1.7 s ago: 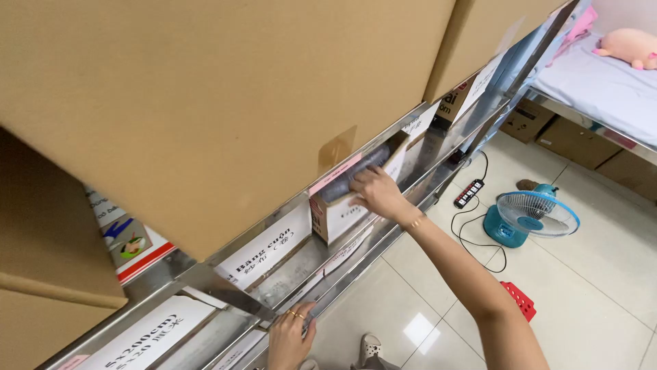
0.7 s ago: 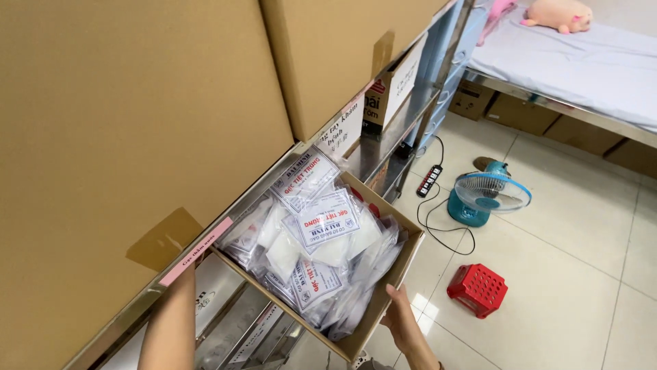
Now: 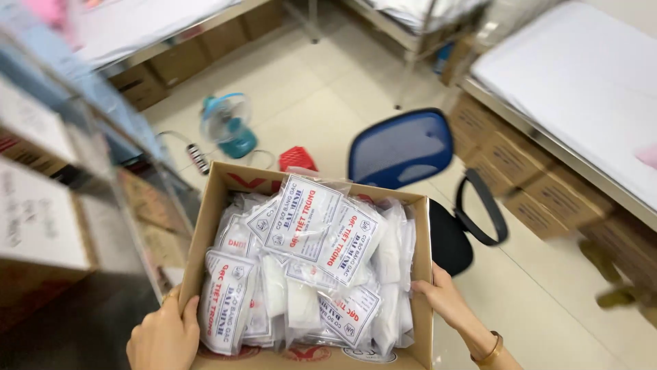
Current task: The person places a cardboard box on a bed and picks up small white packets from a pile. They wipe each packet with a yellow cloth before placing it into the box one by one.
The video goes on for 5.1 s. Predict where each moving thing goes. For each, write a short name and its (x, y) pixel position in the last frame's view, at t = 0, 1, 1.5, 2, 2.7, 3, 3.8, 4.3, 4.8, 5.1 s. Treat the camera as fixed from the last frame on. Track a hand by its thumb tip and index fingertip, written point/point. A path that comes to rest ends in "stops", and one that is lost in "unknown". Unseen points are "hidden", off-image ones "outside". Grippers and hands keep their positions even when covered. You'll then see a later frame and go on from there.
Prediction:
brown cardboard box: (311, 269) (543, 352) (599, 303) (587, 208) (559, 130) (586, 115) (596, 103) (619, 69) outside outside
pile of white gauze packets: (308, 267) (533, 353) (592, 300) (581, 208) (577, 111) (603, 104) outside stops
left hand: (196, 299)/(185, 286) (458, 269)/(451, 257) (469, 227)/(470, 243) unknown
right hand: (415, 284)/(411, 264) outside outside outside (622, 166)/(619, 154) (629, 167)/(606, 166) outside/(634, 167) outside/(642, 140) outside outside

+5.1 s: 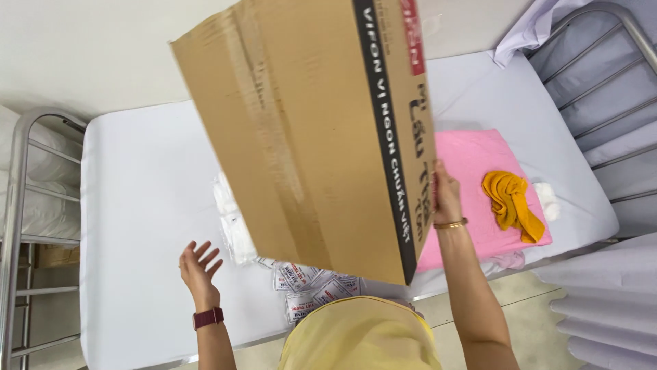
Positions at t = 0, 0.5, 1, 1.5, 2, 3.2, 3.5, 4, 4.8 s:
brown cardboard box: (313, 134) (459, 163) (446, 188) (436, 178) stops
left hand: (187, 251)/(193, 243) (299, 286)/(294, 284) (325, 316)/(324, 306) (363, 301)/(376, 296) (347, 296)/(348, 288) (333, 236)/(313, 216) (282, 266)/(266, 266) (312, 334)/(302, 324) (331, 288)/(325, 279)
right hand: (439, 163)/(428, 176) (440, 222)/(456, 228) (407, 239)/(422, 239) (469, 264)/(477, 255) (464, 261)/(469, 255) (459, 263)/(460, 259) (459, 267)/(464, 261) (449, 272)/(459, 261) (474, 306)/(479, 301)

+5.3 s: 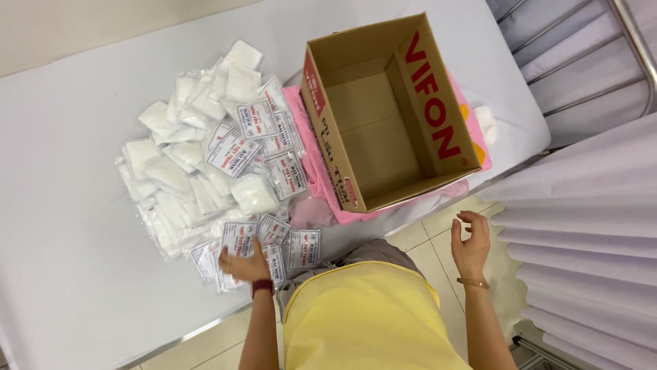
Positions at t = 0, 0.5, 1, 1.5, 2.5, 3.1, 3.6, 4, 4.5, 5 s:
yellow cloth: (472, 139) (472, 139) (472, 139) (447, 114) (583, 6) (460, 97) (483, 109) (501, 73) (467, 84) (451, 94)
white gauze packet: (304, 249) (304, 249) (304, 249) (310, 235) hidden (416, 93) (442, 86) (350, 83) (328, 87) (342, 58)
left hand: (256, 236)/(223, 248) (273, 267)/(236, 285) (291, 262)/(266, 256) (304, 259)/(290, 261) (363, 157)/(372, 143) (337, 140)/(320, 130) (372, 139)/(361, 131) (324, 113)/(305, 110) (343, 139)/(332, 119) (376, 104)/(361, 86)
right hand: (455, 220)/(459, 215) (482, 207)/(481, 205) (455, 175)/(465, 171) (421, 148)/(442, 129) (394, 125)/(388, 94) (408, 125)/(370, 126) (399, 161)/(395, 147) (453, 127)/(453, 120) (438, 138)/(436, 137) (441, 139)/(443, 136)

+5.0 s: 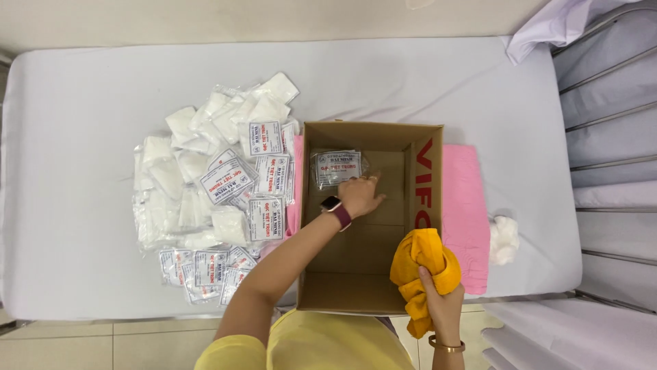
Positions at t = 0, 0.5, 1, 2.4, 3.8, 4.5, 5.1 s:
yellow cloth: (424, 275) (424, 276) (413, 267) (435, 286) (442, 273) (440, 272) (331, 258)
white gauze packet: (267, 219) (268, 218) (269, 206) (366, 187) (332, 172) stops
white gauze packet: (230, 224) (230, 224) (230, 224) (230, 224) (230, 224) (229, 215) (327, 212)
left hand: (379, 195)/(373, 168) (275, 214)/(244, 195) (250, 209)/(242, 202) (348, 195)/(361, 179) (378, 200)/(379, 161) (248, 224)/(223, 213) (328, 265)/(333, 242)
right hand: (421, 270)/(428, 263) (430, 269)/(442, 254) (409, 277)/(418, 257) (447, 271)/(444, 253) (455, 262)/(456, 247) (477, 279)/(469, 257) (315, 291)/(345, 245)

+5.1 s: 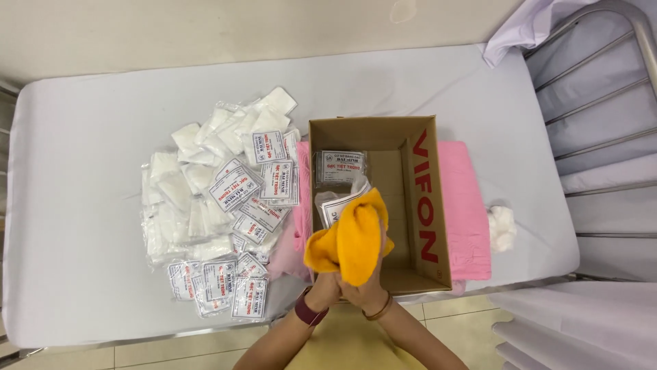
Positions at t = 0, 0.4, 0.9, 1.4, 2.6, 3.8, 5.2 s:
yellow cloth: (351, 238) (412, 247) (433, 260) (422, 259) (430, 263) (402, 262) (432, 277)
white gauze packet: (341, 206) (389, 247) (414, 238) (351, 165) (324, 167) stops
white gauze packet: (249, 297) (249, 297) (249, 297) hidden hidden (233, 241) (341, 174)
left hand: (345, 255)/(347, 235) (380, 250)/(376, 226) (424, 262)/(396, 216) (360, 183)/(361, 146) (352, 183)/(343, 156) (243, 248)/(239, 239) (325, 182)/(328, 184)
right hand: (339, 270)/(364, 226) (401, 249)/(407, 216) (400, 256)/(420, 232) (412, 256)/(427, 237) (437, 258)/(454, 240) (412, 271)/(423, 250) (437, 262)/(446, 248)

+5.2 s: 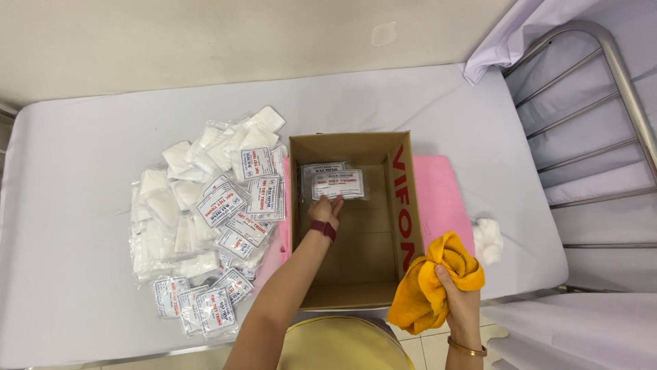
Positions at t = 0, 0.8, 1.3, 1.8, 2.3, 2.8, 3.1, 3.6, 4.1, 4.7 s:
yellow cloth: (436, 283) (447, 283) (438, 278) (424, 285) (384, 270) (392, 261) (357, 275) (402, 256) (387, 267) (437, 286)
small bunch of gauze packets: (214, 309) (214, 309) (231, 303) (218, 299) (266, 275) (330, 283) (344, 227) (355, 296) (346, 275) (343, 233)
left hand: (323, 194)/(326, 196) (266, 215)/(250, 201) (247, 310)/(213, 318) (234, 306)/(210, 316) (256, 286)/(254, 261) (322, 290)/(325, 275) (332, 279)/(330, 263) (339, 281)/(351, 276) (358, 294)/(359, 267) (330, 229)/(335, 225)
right hand: (440, 266)/(447, 252) (461, 270)/(468, 253) (462, 268)/(464, 250) (444, 275)/(451, 254) (403, 280)/(396, 250) (360, 270)/(375, 245) (334, 310)/(352, 275) (388, 262)/(394, 232) (362, 277)/(379, 256) (471, 287)/(454, 273)

